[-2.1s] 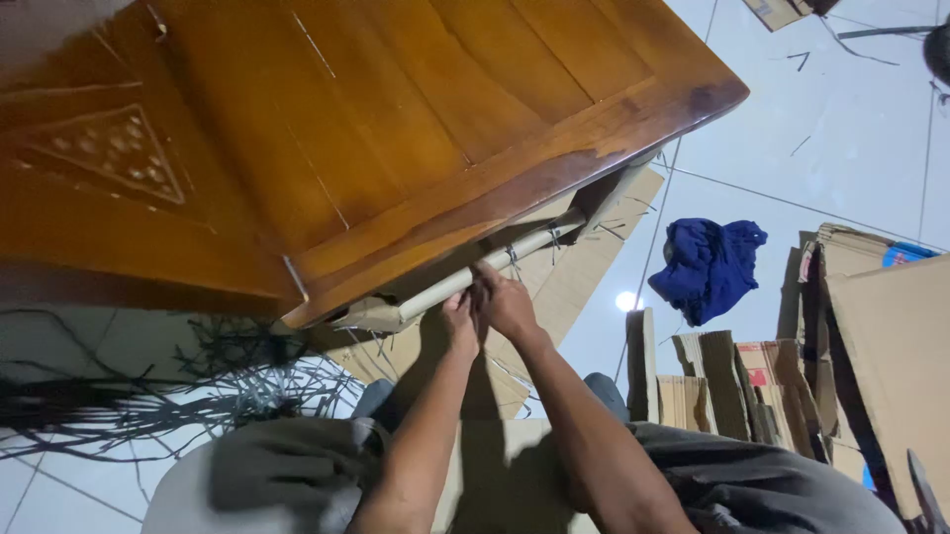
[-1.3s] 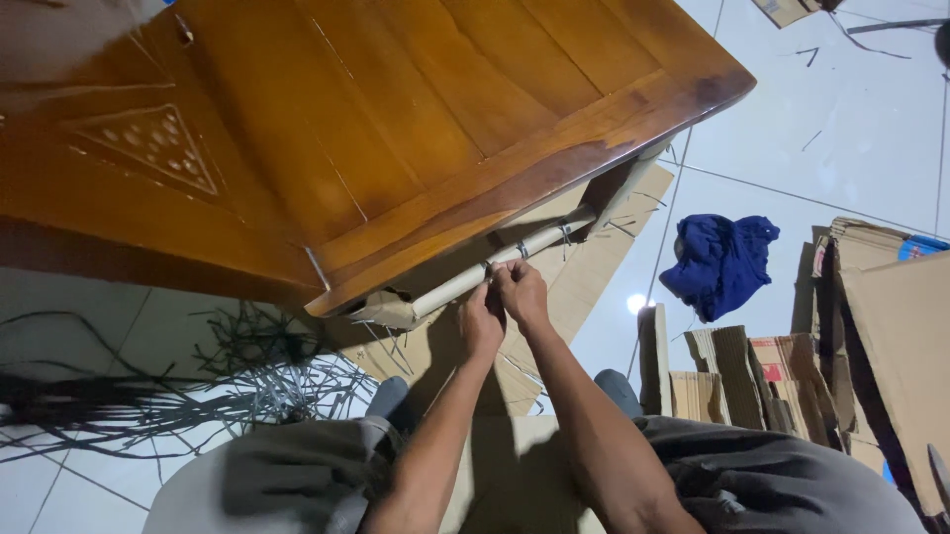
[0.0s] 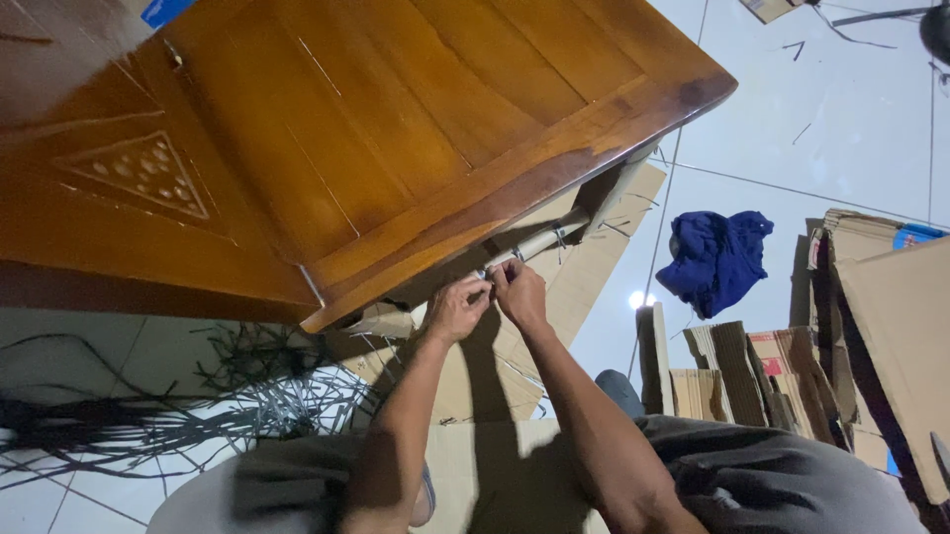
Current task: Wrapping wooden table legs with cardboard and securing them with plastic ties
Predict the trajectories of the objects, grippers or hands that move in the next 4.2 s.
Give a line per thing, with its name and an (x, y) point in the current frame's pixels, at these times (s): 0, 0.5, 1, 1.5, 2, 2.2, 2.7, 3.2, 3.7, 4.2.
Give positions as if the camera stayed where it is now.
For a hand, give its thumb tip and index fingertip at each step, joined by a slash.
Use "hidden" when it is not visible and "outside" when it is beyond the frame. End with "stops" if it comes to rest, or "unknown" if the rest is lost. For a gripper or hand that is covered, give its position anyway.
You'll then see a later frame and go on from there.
left hand: (484, 297)/(491, 295) (487, 271)/(480, 282) (488, 280)/(483, 281) (488, 280)/(483, 282) (486, 285)/(478, 283) (486, 286)/(486, 276) (478, 278)/(472, 283) (473, 267)/(471, 277) (477, 271)/(476, 285) (481, 273)/(483, 261)

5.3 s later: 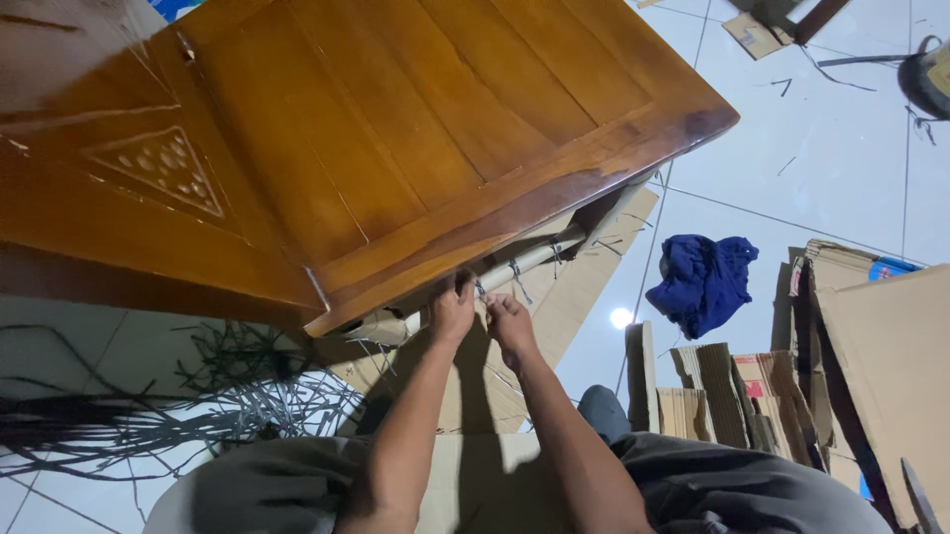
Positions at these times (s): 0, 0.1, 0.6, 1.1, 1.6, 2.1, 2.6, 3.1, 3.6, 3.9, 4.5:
left hand: (470, 286)/(466, 301) (471, 286)/(467, 286) (480, 285)/(470, 297) (486, 273)/(477, 293) (475, 287)/(471, 303) (476, 292)/(476, 288) stops

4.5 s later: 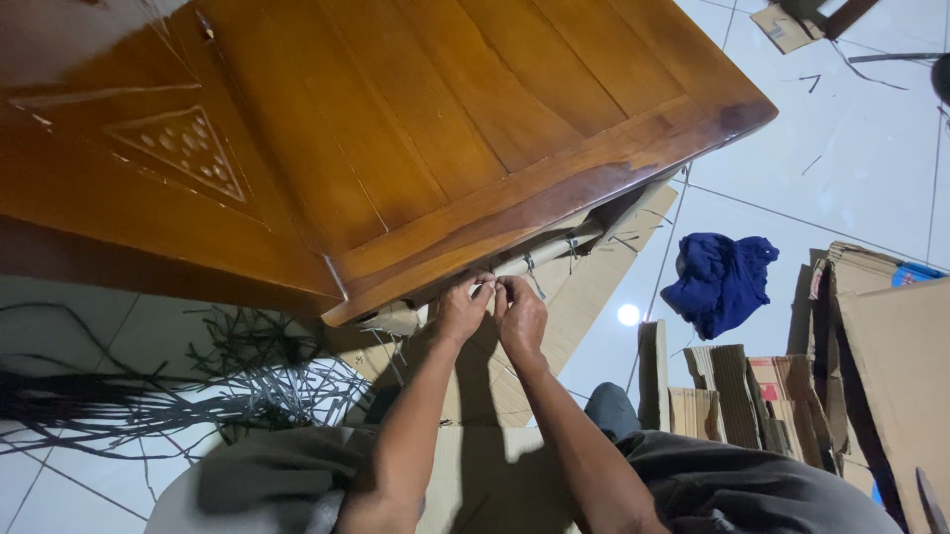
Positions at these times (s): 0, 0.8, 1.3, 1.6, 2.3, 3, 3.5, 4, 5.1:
right hand: (502, 288)/(499, 283) (499, 285)/(496, 285) (495, 287)/(492, 284) (494, 289)/(493, 288) (506, 293)/(503, 301) (509, 286)/(506, 294) (510, 276)/(504, 284) (513, 256)/(503, 264) (522, 345)/(519, 350)

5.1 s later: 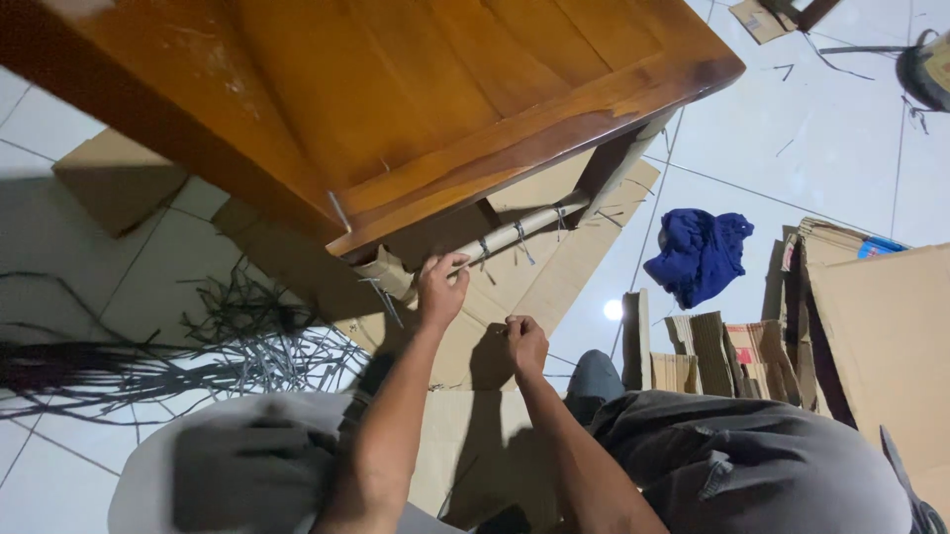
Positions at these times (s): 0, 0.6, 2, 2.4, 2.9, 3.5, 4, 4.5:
black plastic tie: hidden hidden (321, 395) (366, 369) (436, 363) (536, 308) (508, 318) (479, 316)
left hand: (463, 273)/(467, 262) (430, 349)/(432, 338) (344, 396)/(344, 395) (378, 382)/(380, 374) (437, 373)/(433, 363) (433, 365)/(438, 359) (458, 309)/(461, 285) (458, 291)/(458, 270)
right hand: (510, 318)/(507, 324) (468, 345)/(471, 348) (445, 372)/(449, 366) (444, 371)/(451, 364) (441, 353)/(437, 356) (536, 304)/(529, 299) (502, 326)/(504, 319) (481, 314)/(479, 308)

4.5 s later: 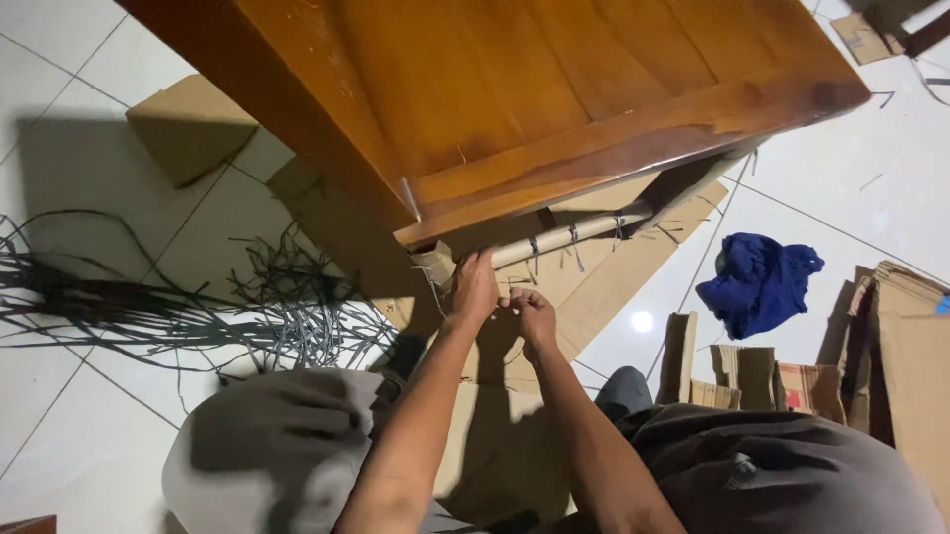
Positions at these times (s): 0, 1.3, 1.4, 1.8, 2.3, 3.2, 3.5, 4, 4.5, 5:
black plastic tie: (509, 301) (485, 272) (483, 274) (480, 271) (476, 271) (479, 258) (475, 255) (481, 258) (488, 274) (484, 265)
left hand: (493, 273)/(495, 253) (486, 291)/(490, 280) (483, 288)/(477, 277) (465, 258)/(458, 275) (475, 257)/(479, 274) (482, 257)/(483, 259) (482, 259)/(485, 264) (484, 274)/(485, 254) (483, 281)/(490, 264) (481, 284)/(488, 271)
right hand: (512, 300)/(511, 294) (488, 262)/(492, 269) (488, 261)/(492, 269) (485, 261)/(487, 269) (483, 260)/(484, 269) (482, 260)/(482, 269) (484, 261)/(483, 270) (484, 262)/(482, 272) (493, 278)/(493, 289) (493, 257)/(498, 264)

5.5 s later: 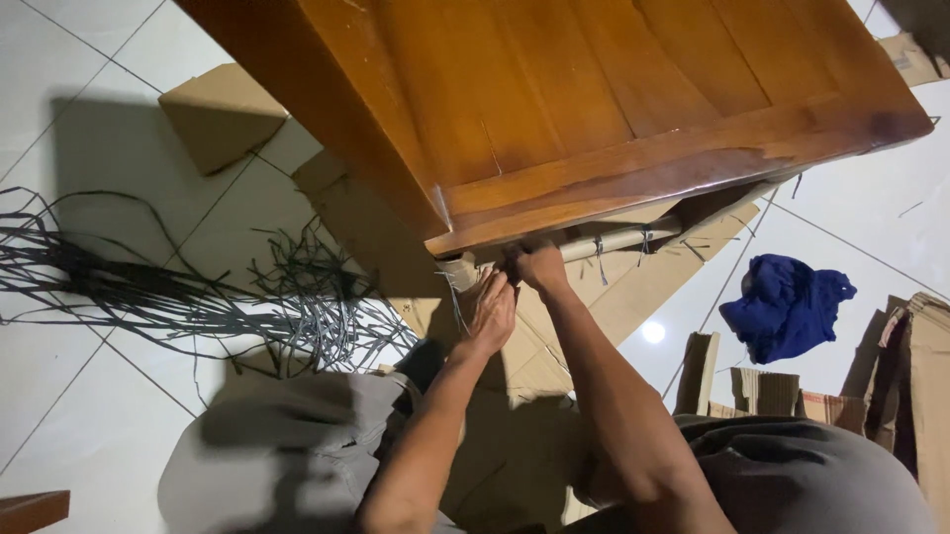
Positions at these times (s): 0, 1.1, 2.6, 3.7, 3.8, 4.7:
left hand: (520, 289)/(511, 294) (516, 285)/(521, 275) (508, 268)/(508, 260) (503, 264)/(508, 256) (501, 261)/(505, 255) (509, 269)/(518, 266)
right hand: (513, 254)/(512, 253) (533, 266)/(522, 267) (510, 290)/(507, 291) (519, 283)/(518, 289) (518, 283)/(517, 291) (520, 273)/(518, 270)

